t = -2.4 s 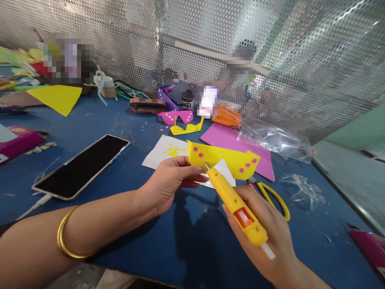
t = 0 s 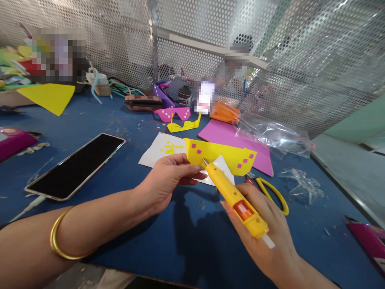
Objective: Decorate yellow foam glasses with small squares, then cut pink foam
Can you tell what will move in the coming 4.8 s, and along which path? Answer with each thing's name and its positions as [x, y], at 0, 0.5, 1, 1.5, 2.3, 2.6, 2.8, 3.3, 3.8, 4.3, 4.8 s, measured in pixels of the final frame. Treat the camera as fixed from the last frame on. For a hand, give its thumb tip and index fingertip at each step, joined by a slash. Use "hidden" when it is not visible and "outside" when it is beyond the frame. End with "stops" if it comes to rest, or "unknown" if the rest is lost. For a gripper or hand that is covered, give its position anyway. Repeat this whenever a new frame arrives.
yellow hot glue gun: [236, 201] [236, 201] [237, 201] [234, 202] [233, 203] [269, 217] [247, 206] [328, 162] [310, 173] [323, 182] [323, 182]
yellow foam glasses with pink squares: [221, 154] [221, 154] [220, 155] [219, 154] [219, 155] [217, 155] [217, 154] [204, 133] [198, 126] [195, 121] [195, 125]
left hand: [205, 167]/[206, 164] [205, 168]/[206, 164] [205, 168]/[205, 165] [204, 167]/[205, 163] [202, 169]/[204, 166] [201, 168]/[203, 165] [200, 166]/[202, 164] [188, 149]/[188, 144] [183, 143]/[183, 137] [179, 140]/[178, 135] [180, 141]/[179, 136]
right hand: [232, 206]/[231, 203] [232, 206]/[231, 203] [231, 205]/[230, 201] [230, 207]/[228, 201] [228, 209]/[226, 202] [241, 207]/[241, 196] [231, 207]/[232, 193] [305, 169]/[309, 167] [307, 177]/[310, 182] [213, 151]/[213, 151] [196, 154]/[198, 154]

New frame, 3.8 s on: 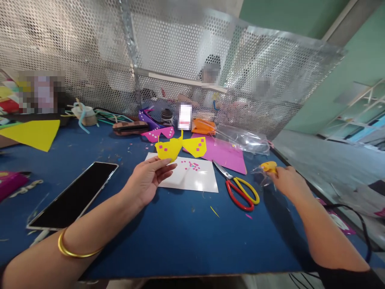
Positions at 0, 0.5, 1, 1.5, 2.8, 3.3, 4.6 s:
yellow foam glasses with pink squares: [181, 146] [178, 143] [179, 146] [180, 147] [194, 161] [190, 161] [189, 163]
left hand: [171, 161]/[170, 156] [167, 159]/[166, 155] [168, 160]/[168, 156] [169, 161]/[169, 157] [183, 168]/[176, 168] [184, 169]/[185, 170] [185, 169]/[186, 172]
right hand: [270, 171]/[273, 175] [197, 162]/[198, 163] [184, 167]/[186, 167] [186, 166]/[188, 166] [195, 159]/[195, 163] [191, 160]/[188, 163] [195, 157]/[191, 161]

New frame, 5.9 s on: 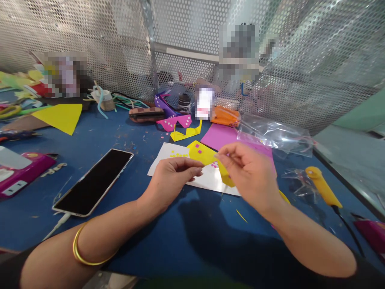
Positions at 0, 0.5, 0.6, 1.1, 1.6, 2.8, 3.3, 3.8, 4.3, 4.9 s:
yellow foam glasses with pink squares: [213, 158] [203, 137] [202, 136] [203, 140] [223, 166] [198, 146] [190, 138] [195, 142] [195, 143] [198, 144]
left hand: [201, 168]/[203, 167] [187, 147]/[182, 143] [187, 146]/[181, 142] [189, 149]/[184, 145] [204, 175]/[204, 173] [187, 151]/[190, 153] [182, 145]/[183, 147] [183, 148]/[187, 150] [184, 149]/[187, 149] [190, 152]/[191, 151]
right hand: [220, 155]/[220, 158] [220, 161]/[223, 164] [215, 165]/[217, 168] [228, 160]/[231, 162] [222, 158]/[222, 161] [240, 148]/[232, 134] [224, 171]/[215, 162] [230, 174]/[219, 163] [230, 169]/[224, 164] [235, 180]/[234, 182]

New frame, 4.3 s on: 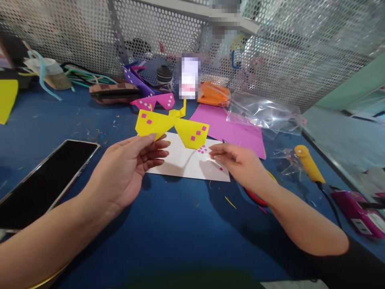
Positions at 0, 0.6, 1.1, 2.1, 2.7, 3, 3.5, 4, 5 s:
yellow foam glasses with pink squares: [173, 126] [176, 128] [180, 131] [205, 156] [203, 153] [203, 152] [200, 152] [197, 154] [201, 159]
small pink foam square: [221, 169] [221, 168] hidden hidden hidden hidden hidden hidden [198, 162]
left hand: [159, 135]/[163, 135] [165, 138]/[167, 138] [166, 140]/[170, 141] [190, 161]/[193, 172] [186, 162]/[175, 162] [185, 162]/[173, 159] [189, 168]/[192, 169] [192, 170]/[192, 172] [191, 172]/[192, 172]
right hand: [217, 155]/[211, 150] [223, 166]/[222, 169] [224, 166]/[222, 171] [215, 152]/[216, 158] [204, 152]/[206, 157] [204, 151]/[205, 157] [203, 155]/[204, 160] [198, 164]/[195, 168] [201, 157]/[202, 164]

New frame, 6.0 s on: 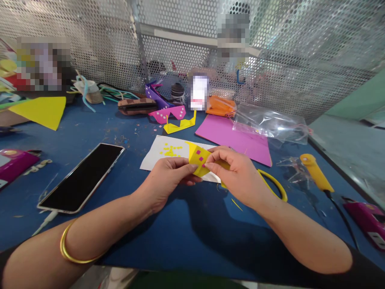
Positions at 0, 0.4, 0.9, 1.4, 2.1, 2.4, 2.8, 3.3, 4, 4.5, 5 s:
yellow foam glasses with pink squares: [206, 162] [204, 160] [206, 161] [210, 163] [211, 163] [211, 164] [213, 167] [213, 169] [213, 169] [213, 168] [210, 155]
small pink foam square: [204, 164] [202, 164] [202, 165] [203, 167] [203, 169] [203, 169] [200, 167] [199, 169] [199, 168] [199, 168] [192, 154]
left hand: [202, 165]/[203, 170] [201, 165]/[201, 169] [201, 167]/[200, 169] [203, 168]/[202, 171] [204, 170]/[203, 173] [204, 170]/[203, 173] [202, 165]/[202, 167] [204, 167]/[203, 168] [204, 168]/[203, 167] [203, 167]/[204, 167] [197, 156]/[196, 153]
right hand: [208, 163]/[208, 168] [206, 163]/[207, 167] [206, 165]/[208, 167] [207, 163]/[209, 151] [206, 166]/[206, 154] [206, 166]/[205, 154] [214, 161]/[211, 154] [212, 164]/[209, 156] [212, 163]/[209, 156] [212, 162]/[209, 155] [232, 138]/[227, 137]

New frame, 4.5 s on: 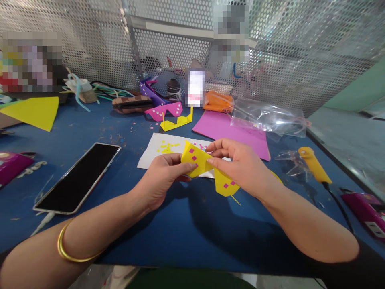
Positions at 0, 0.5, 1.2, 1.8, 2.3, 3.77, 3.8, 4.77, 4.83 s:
yellow foam glasses with pink squares: [210, 165] [207, 151] [206, 156] [165, 103] [178, 98] [179, 120] [179, 120] [171, 121] [171, 122]
small pink foam square: [196, 165] [188, 151] hidden hidden hidden hidden hidden hidden hidden
left hand: [200, 164]/[201, 163] [193, 152]/[192, 150] [196, 146]/[196, 144] [149, 96]/[151, 102] [171, 97]/[174, 111] [159, 116]/[151, 110] [160, 119]/[152, 112] [156, 118]/[154, 128] [155, 114]/[152, 126]
right hand: [209, 158]/[206, 152] [228, 133]/[223, 132] [217, 145]/[213, 152] [248, 161]/[244, 162] [227, 169]/[227, 174] [226, 175]/[225, 181] [227, 174]/[225, 180] unknown

